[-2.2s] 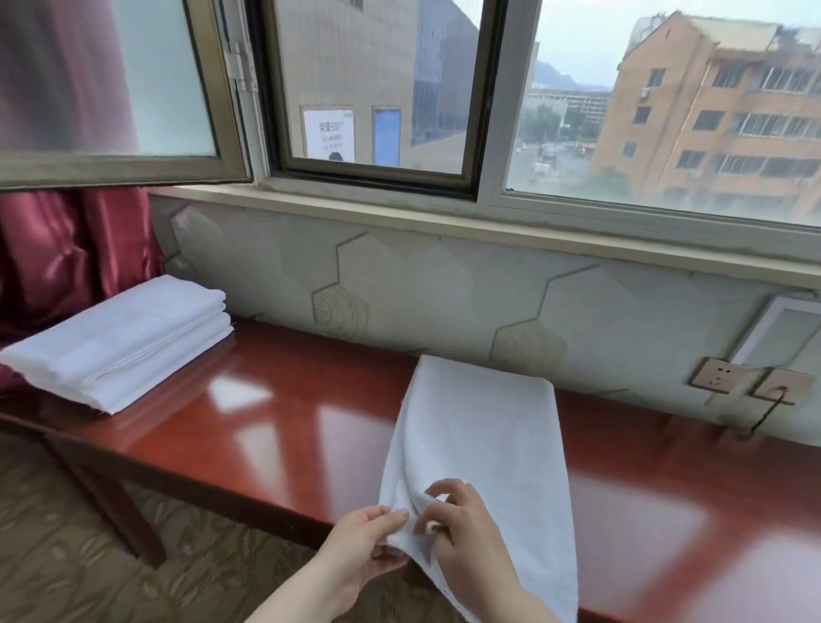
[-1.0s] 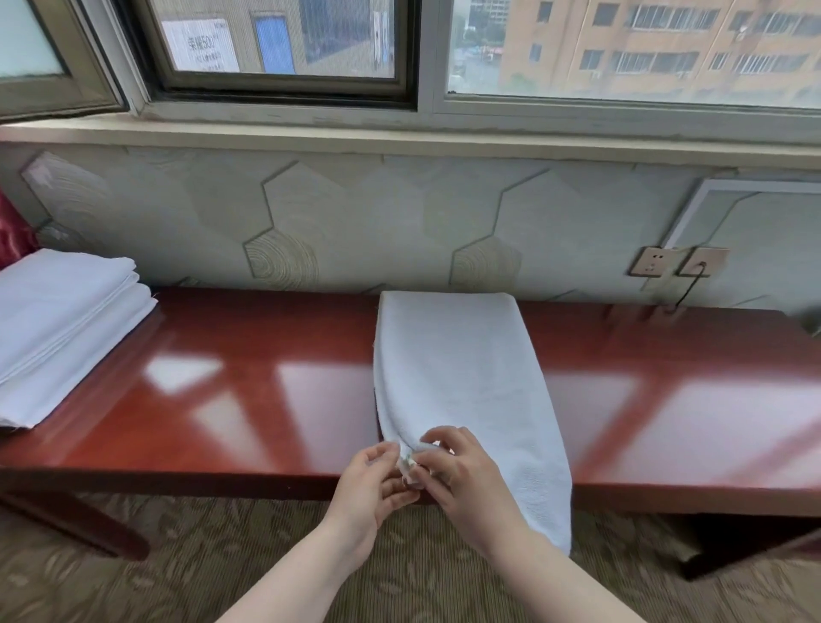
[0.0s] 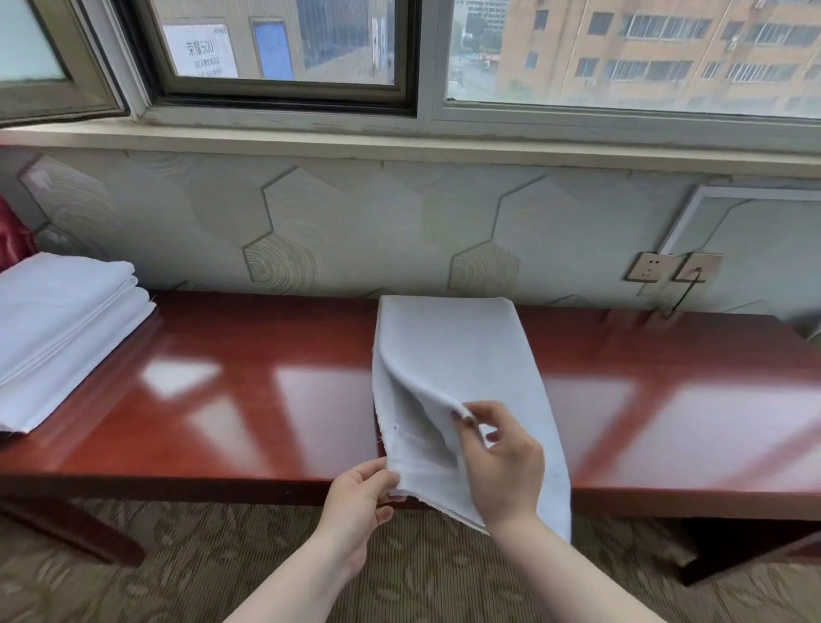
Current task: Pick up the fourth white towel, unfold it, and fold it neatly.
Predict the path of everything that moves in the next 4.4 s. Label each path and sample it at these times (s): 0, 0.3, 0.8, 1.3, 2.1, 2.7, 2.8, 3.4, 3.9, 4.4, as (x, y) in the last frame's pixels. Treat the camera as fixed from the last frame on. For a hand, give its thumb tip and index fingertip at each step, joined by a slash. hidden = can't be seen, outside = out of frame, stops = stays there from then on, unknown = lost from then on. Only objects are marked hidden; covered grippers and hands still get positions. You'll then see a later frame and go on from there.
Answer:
white towel: (464, 392) (464, 398) (469, 395) (470, 381) (466, 390) (458, 405) (462, 408) (489, 324) (482, 375) (469, 401)
left hand: (399, 478)/(406, 464) (405, 473)/(415, 466) (418, 440)/(425, 445) (431, 421)/(438, 423) (395, 398)/(396, 397) (362, 444)/(362, 464) (369, 462)/(363, 478) (400, 277)/(395, 287) (398, 390)/(386, 408) (372, 450)/(373, 465)
right hand: (459, 411)/(462, 414) (414, 480)/(417, 471) (420, 446)/(421, 440) (494, 427)/(491, 398) (573, 513)/(570, 485) (592, 500)/(576, 477) (600, 501)/(580, 491) (616, 325)/(603, 331) (594, 409)/(596, 415) (599, 494)/(579, 490)

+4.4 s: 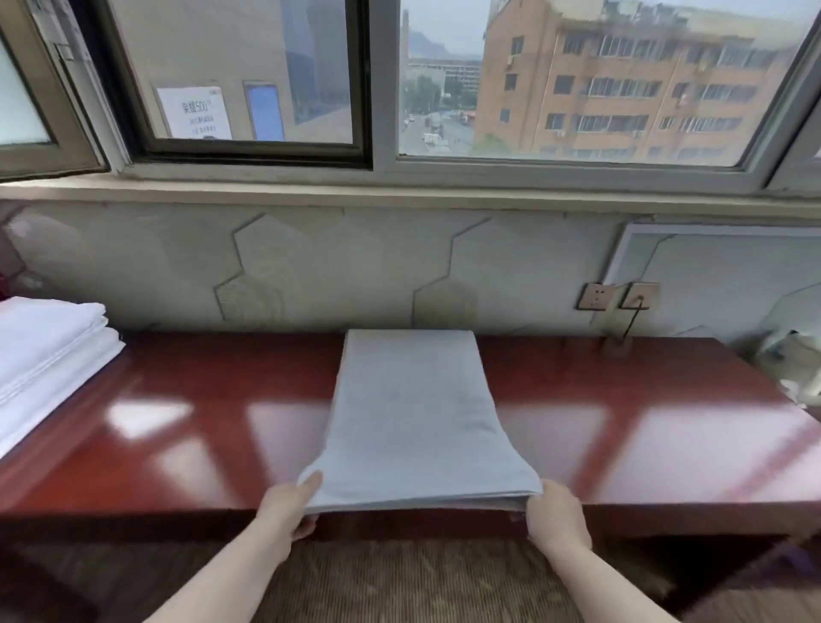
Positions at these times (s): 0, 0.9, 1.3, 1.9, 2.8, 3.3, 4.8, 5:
white towel: (413, 424) (427, 455) (441, 464) (425, 382) (413, 353) (415, 353) (446, 354) (451, 352)
left hand: (320, 476)/(321, 491) (315, 593)/(333, 545) (331, 620)/(322, 612) (347, 416)/(347, 431) (362, 402)/(358, 404) (394, 417)/(399, 407) (451, 368)/(442, 367) (470, 356)/(456, 365)
right hand: (534, 509)/(516, 507) (548, 574)/(518, 544) (538, 607)/(537, 607) (508, 426)/(503, 436) (485, 402)/(487, 403) (461, 423)/(466, 409) (464, 440)/(481, 418) (464, 478)/(479, 447)

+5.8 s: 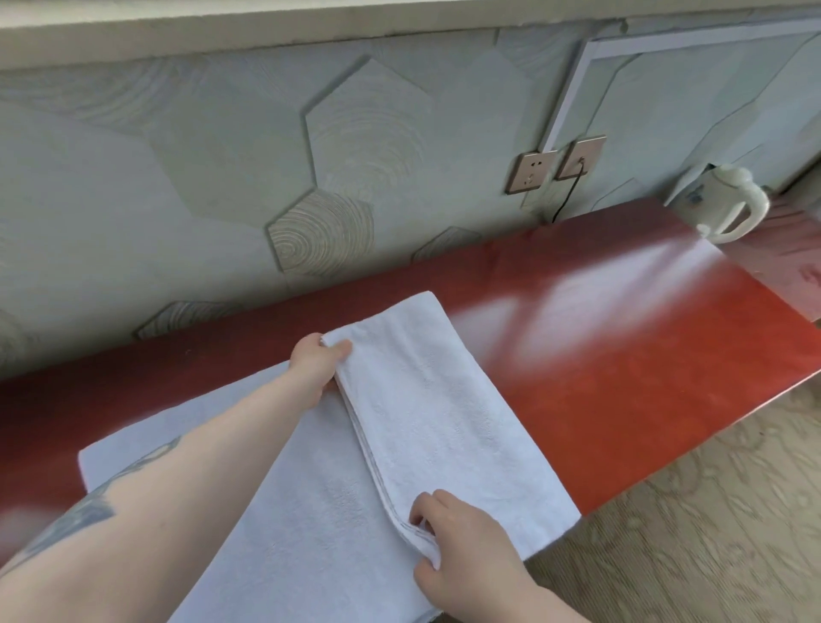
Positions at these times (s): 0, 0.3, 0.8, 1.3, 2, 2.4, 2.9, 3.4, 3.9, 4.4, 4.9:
white towel: (344, 469) (374, 464) (374, 464) (374, 464) (372, 480) (475, 467) (400, 440) (396, 423) (433, 426) (393, 437) (377, 454)
left hand: (350, 344)/(342, 349) (434, 350)/(442, 313) (455, 360)/(441, 315) (412, 459)/(359, 410) (497, 414)/(493, 427) (604, 326)/(586, 345) (577, 412)/(574, 414) (471, 378)/(473, 384) (460, 306)/(470, 338) (390, 351)/(393, 350) (368, 355)/(371, 367)
right hand: (416, 551)/(408, 514) (440, 414)/(444, 382) (515, 462)/(525, 424) (483, 509)/(494, 455) (530, 524)/(544, 482) (532, 513)/(522, 495) (589, 441)/(564, 419) (576, 459)/(548, 449) (587, 460)/(558, 450) (500, 508)/(497, 492) (502, 522)/(518, 521)

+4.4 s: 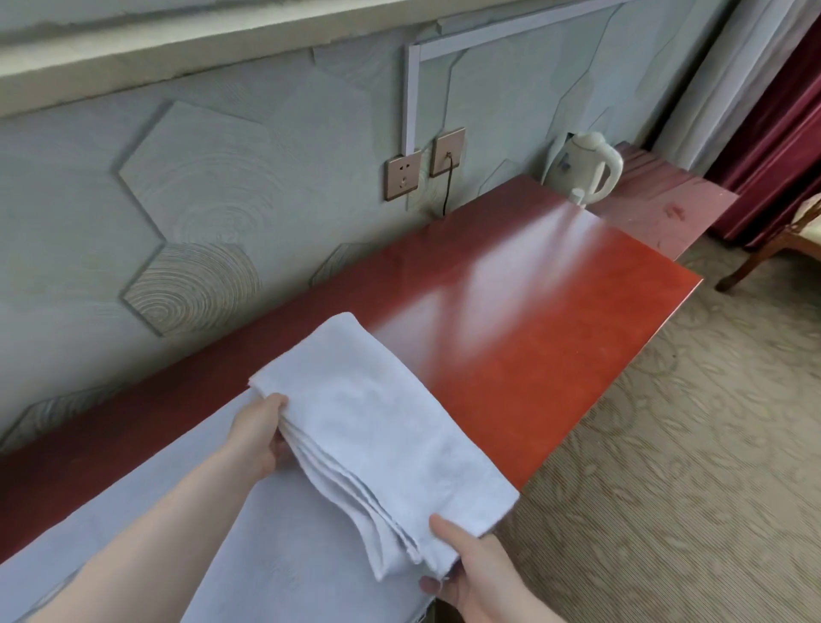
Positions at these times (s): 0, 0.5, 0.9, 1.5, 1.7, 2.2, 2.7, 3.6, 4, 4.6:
white towel: (289, 495) (275, 518) (262, 537) (223, 568) (226, 565) (260, 551) (263, 536) (294, 532) (266, 542) (280, 566)
left hand: (288, 395)/(293, 391) (264, 406)/(271, 418) (248, 398)/(234, 403) (350, 548)/(341, 569) (339, 553)/(326, 567) (273, 396)/(254, 418) (243, 404)/(232, 430) (386, 370)/(386, 339) (335, 363)/(368, 359) (257, 359)/(306, 342)
right hand: (420, 527)/(420, 507) (427, 538)/(445, 530) (437, 556)/(478, 581) outside/(382, 622) outside outside outside (425, 477)/(442, 429) (458, 502)/(489, 493) (447, 550)/(449, 520)

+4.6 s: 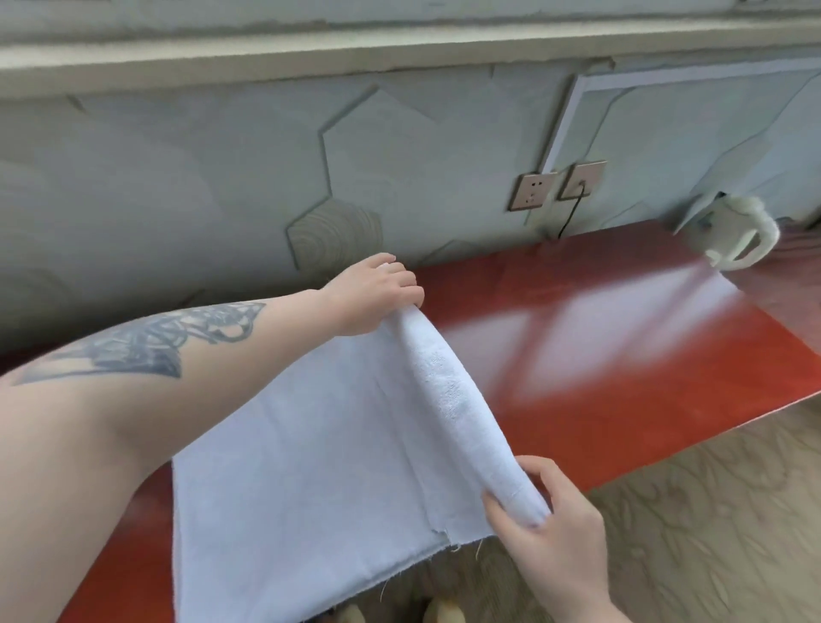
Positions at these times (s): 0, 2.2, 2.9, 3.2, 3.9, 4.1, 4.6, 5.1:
white towel: (353, 456) (233, 488) (248, 496) (248, 496) (268, 490) (271, 515) stops
left hand: (376, 300)/(416, 300) (144, 391)/(130, 372) (184, 421)/(163, 384) (193, 417)/(174, 384) (197, 536)/(187, 461) (145, 510)/(167, 431) (232, 489)/(195, 455) outside
right hand: (489, 501)/(500, 473) outside (255, 415)/(259, 373) (234, 386)/(245, 340) (319, 496)/(337, 446) (325, 553)/(339, 507) (351, 455)/(357, 412) (373, 448)/(369, 404)

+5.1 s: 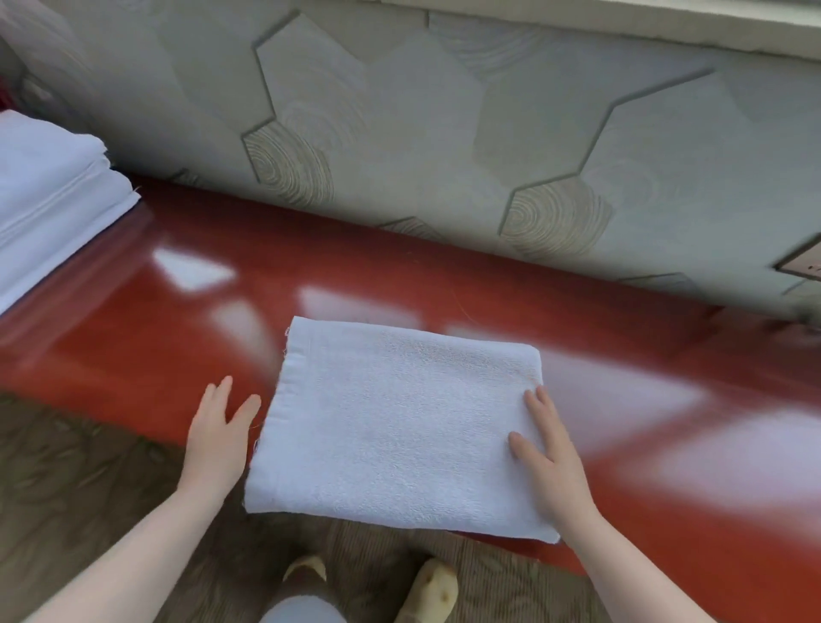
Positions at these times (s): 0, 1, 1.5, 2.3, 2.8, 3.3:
white towel: (404, 426) (371, 473) (316, 476) outside outside outside
left hand: (241, 392)/(220, 372) (296, 513)/(307, 501) (190, 478)/(216, 447) outside outside outside
right hand: (516, 426)/(529, 385) (465, 532)/(447, 524) (382, 502)/(413, 477) outside outside outside/(48, 141)

